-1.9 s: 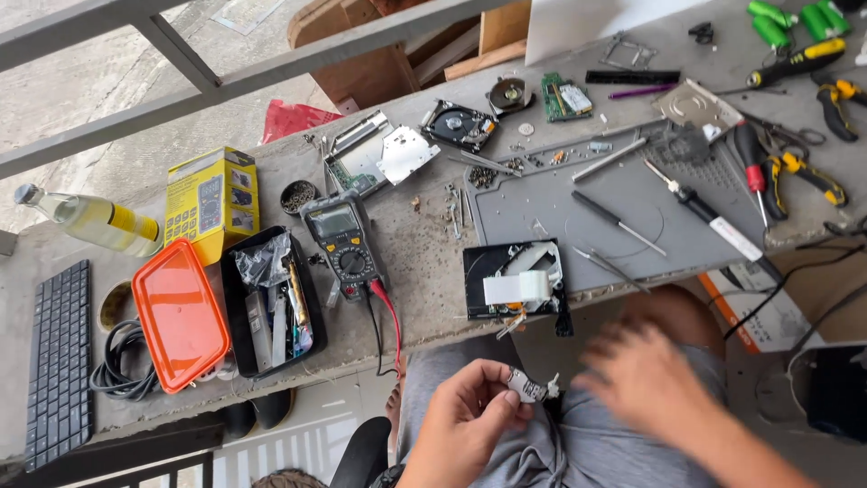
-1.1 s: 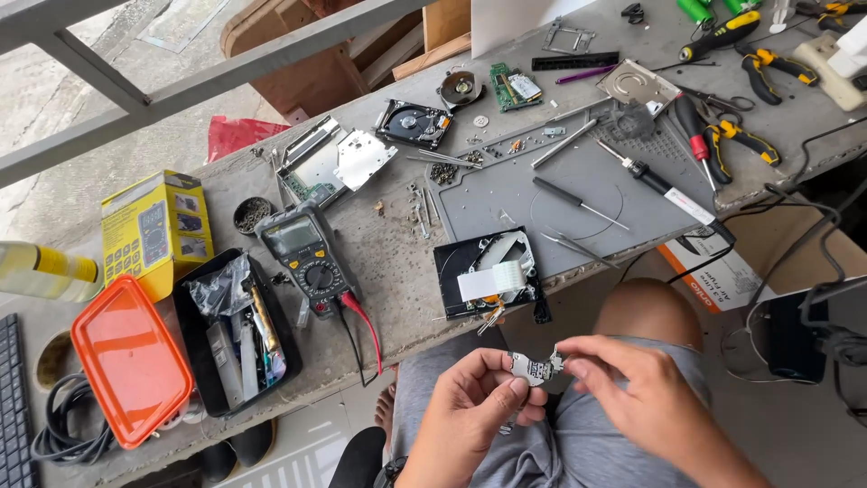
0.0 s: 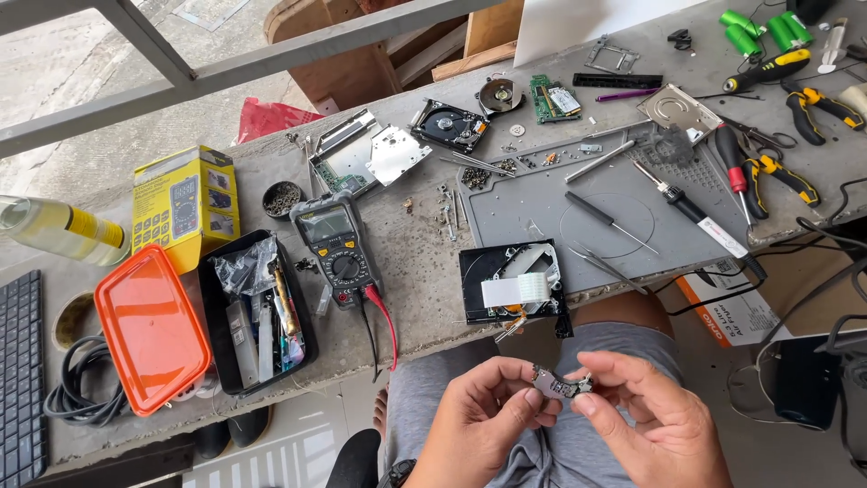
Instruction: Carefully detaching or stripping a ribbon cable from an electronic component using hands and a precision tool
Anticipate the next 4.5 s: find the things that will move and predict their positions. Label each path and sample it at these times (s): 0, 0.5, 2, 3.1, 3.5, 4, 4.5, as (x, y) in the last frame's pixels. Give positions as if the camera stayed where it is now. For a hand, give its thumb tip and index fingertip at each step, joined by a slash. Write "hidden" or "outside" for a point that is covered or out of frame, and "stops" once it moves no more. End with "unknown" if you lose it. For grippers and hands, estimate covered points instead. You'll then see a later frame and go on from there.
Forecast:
optical pickup assembly with orange ribbon cable: (555, 385) (564, 409) (561, 413) (560, 411) (561, 409) (562, 408) (560, 401)
left hand: (538, 394)/(540, 382) (539, 403)/(542, 412) (536, 404)/(536, 416) (537, 406)/(536, 412) (540, 405)/(537, 412) (538, 408)/(539, 414) (538, 404)/(538, 402)
right hand: (580, 403)/(583, 362) (584, 417)/(590, 417) (582, 410)/(589, 416) (577, 405)/(583, 411) (575, 408)/(581, 411) (578, 400)/(582, 407) (581, 397)/(579, 390)

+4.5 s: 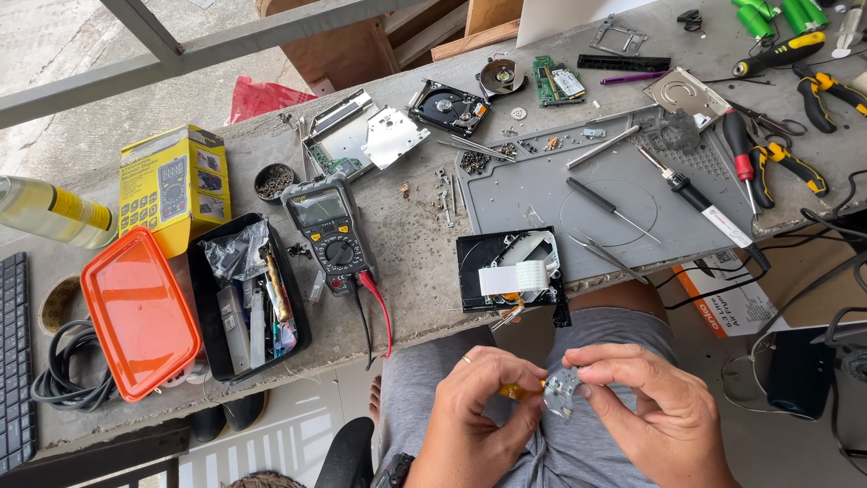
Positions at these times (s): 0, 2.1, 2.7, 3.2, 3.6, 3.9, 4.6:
optical pickup assembly with orange ribbon cable: (559, 390) (567, 355) (550, 291) (480, 232) (441, 207) (414, 203) (400, 215)
right hand: (581, 387)/(579, 379) (592, 368)/(587, 331) (577, 304)/(573, 268) (504, 239)/(496, 211) (457, 220)/(453, 206) (434, 218)/(431, 208) (416, 229)/(413, 222)

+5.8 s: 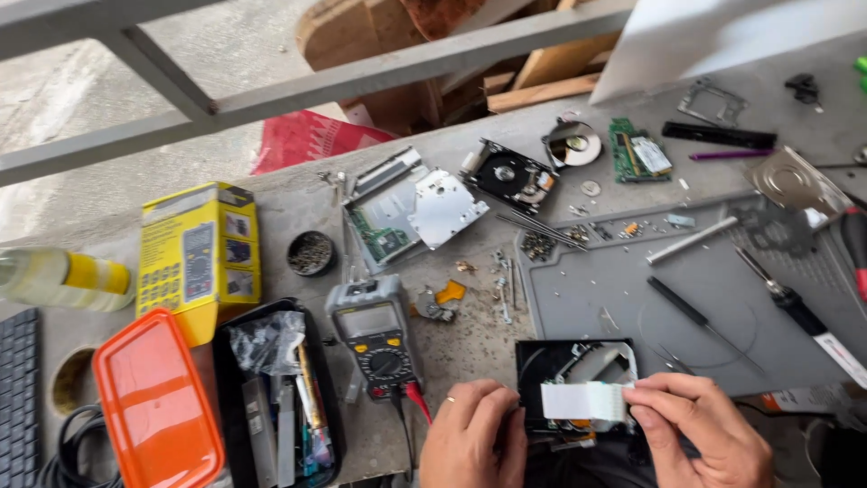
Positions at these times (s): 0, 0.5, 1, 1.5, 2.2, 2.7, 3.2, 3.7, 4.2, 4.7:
optical pickup assembly with orange ribbon cable: (435, 306) (435, 306) (435, 306) (447, 291) (470, 307) (487, 329) (558, 340) (755, 373) (696, 351) (700, 350)
black precision screwdriver: (702, 321) (702, 321) (696, 329) (699, 378) (595, 306) (583, 283) (657, 310) outside (822, 407) (820, 368)
metal tweezers: (679, 365) (679, 365) (679, 365) (636, 348) (573, 322) (581, 311) stops
left hand: (519, 408)/(514, 399) (518, 410)/(514, 396) (439, 374)/(447, 274) (442, 346)/(451, 260) (445, 354)/(446, 284) (483, 349)/(462, 288) (546, 358)/(541, 306) (736, 390)/(735, 370) (681, 339)/(678, 347) (672, 352)/(672, 348)
right hand: (640, 401)/(626, 396) (672, 362)/(664, 347) (705, 340)/(691, 312) (690, 382)/(680, 345) (573, 316)/(570, 296) (579, 289)/(564, 272) (620, 303)/(618, 288) outside/(854, 353) (809, 407)/(832, 374) (816, 379)/outside

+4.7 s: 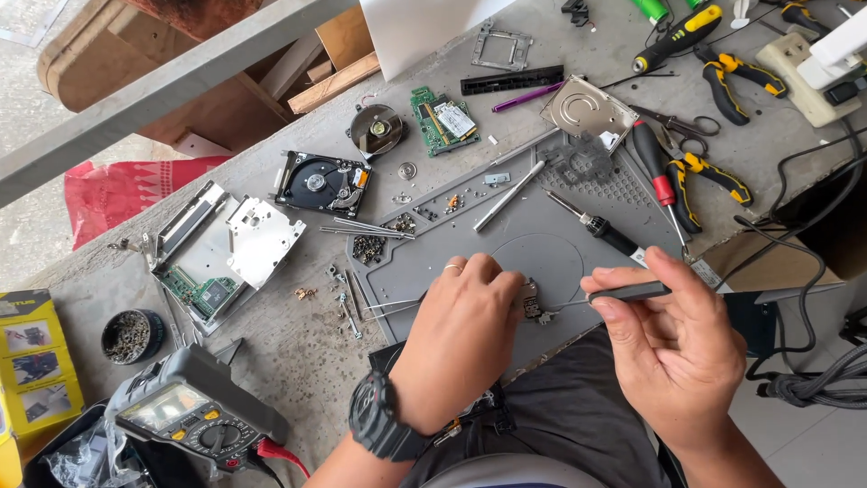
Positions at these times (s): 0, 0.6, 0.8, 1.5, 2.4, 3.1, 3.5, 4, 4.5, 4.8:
black precision screwdriver: (603, 296) (601, 303) (593, 300) (582, 312) (565, 315) hidden hidden hidden (571, 304) (577, 306)
left hand: (512, 308)/(511, 304) (489, 330)/(489, 291) (512, 328)/(517, 294) (525, 320)/(523, 256) (520, 318)/(528, 274) (542, 306)/(552, 317) (538, 307)/(550, 316) (554, 308)/(550, 317) (523, 323)/(540, 287) (519, 307)/(537, 283)
right hand: (608, 304)/(652, 258) (607, 307)/(643, 267) (601, 306)/(633, 266) (571, 316)/(602, 296) (577, 317)/(568, 297) (570, 308)/(560, 281) (568, 300)/(562, 281) (574, 309)/(558, 281) (580, 305)/(573, 287) (550, 309)/(556, 289)

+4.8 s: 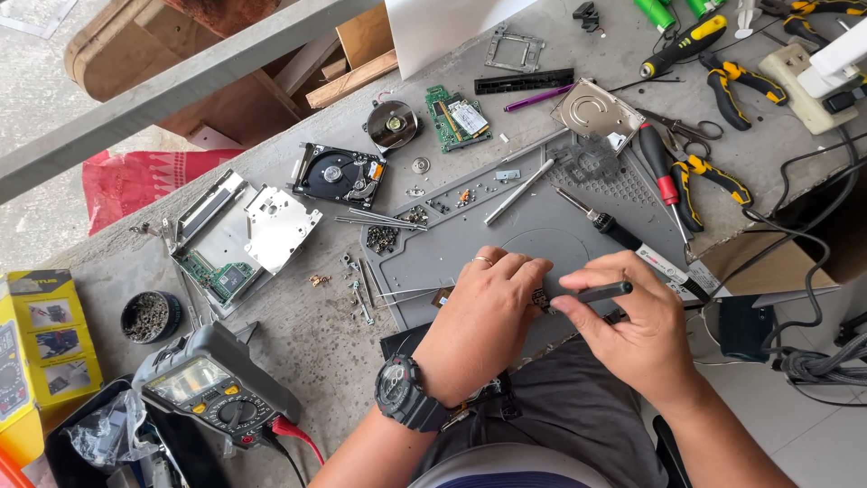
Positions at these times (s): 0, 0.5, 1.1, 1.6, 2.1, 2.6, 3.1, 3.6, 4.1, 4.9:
black precision screwdriver: (587, 296) (580, 290) (586, 288) (614, 282) (628, 275) (607, 301) (575, 306) (597, 306) (596, 302) (612, 291)
left hand: (528, 298)/(547, 274) (534, 296)/(546, 282) (536, 310)/(536, 300) (546, 308)/(546, 300) (410, 276)/(434, 261) (476, 297)/(490, 281) (531, 303)/(527, 294) (531, 304)/(553, 286) (435, 276)/(441, 276) (386, 311)/(391, 316)
right hand: (560, 298)/(566, 280) (567, 301)/(577, 259) (569, 297)/(570, 272) (582, 293)/(592, 262) (596, 289)/(599, 262) (589, 299)/(583, 281) (570, 307)/(567, 296) (566, 302)/(567, 304) (565, 309)/(558, 291) (586, 290)/(586, 274)

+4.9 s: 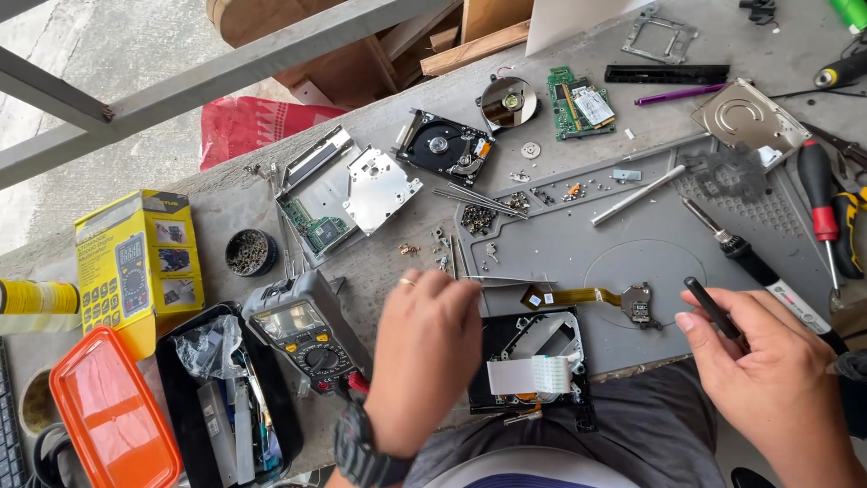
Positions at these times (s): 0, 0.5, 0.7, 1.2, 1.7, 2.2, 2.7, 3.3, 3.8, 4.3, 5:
black precision screwdriver: (723, 324) (691, 332) (704, 328) (704, 322) (704, 324) (707, 329) (691, 389) (696, 392) (682, 388) (683, 390) (658, 429)
tiny silver metal component: (490, 252) (490, 252) (490, 252) (490, 252) (490, 249) (541, 299) (621, 376) (612, 374) (605, 376) (608, 377) (609, 387)
left hand: (473, 294)/(475, 300) (545, 335)/(542, 351) (557, 339)/(551, 355) (566, 339)/(554, 357) (477, 248)/(495, 236) (516, 263)/(516, 262) (607, 373)/(611, 373) (607, 384)/(606, 375) (608, 389)/(601, 377) (606, 389)/(607, 379) (602, 394)/(607, 380)
right hand: (690, 317)/(693, 299) (671, 325)/(667, 312) (677, 323)/(674, 309) (679, 325)/(686, 302) (678, 326)/(681, 309) (674, 335)/(668, 315) (639, 386)/(624, 374) (630, 378)/(625, 372) (626, 375)/(620, 372) (628, 378)/(624, 376) (625, 393)/(629, 391)

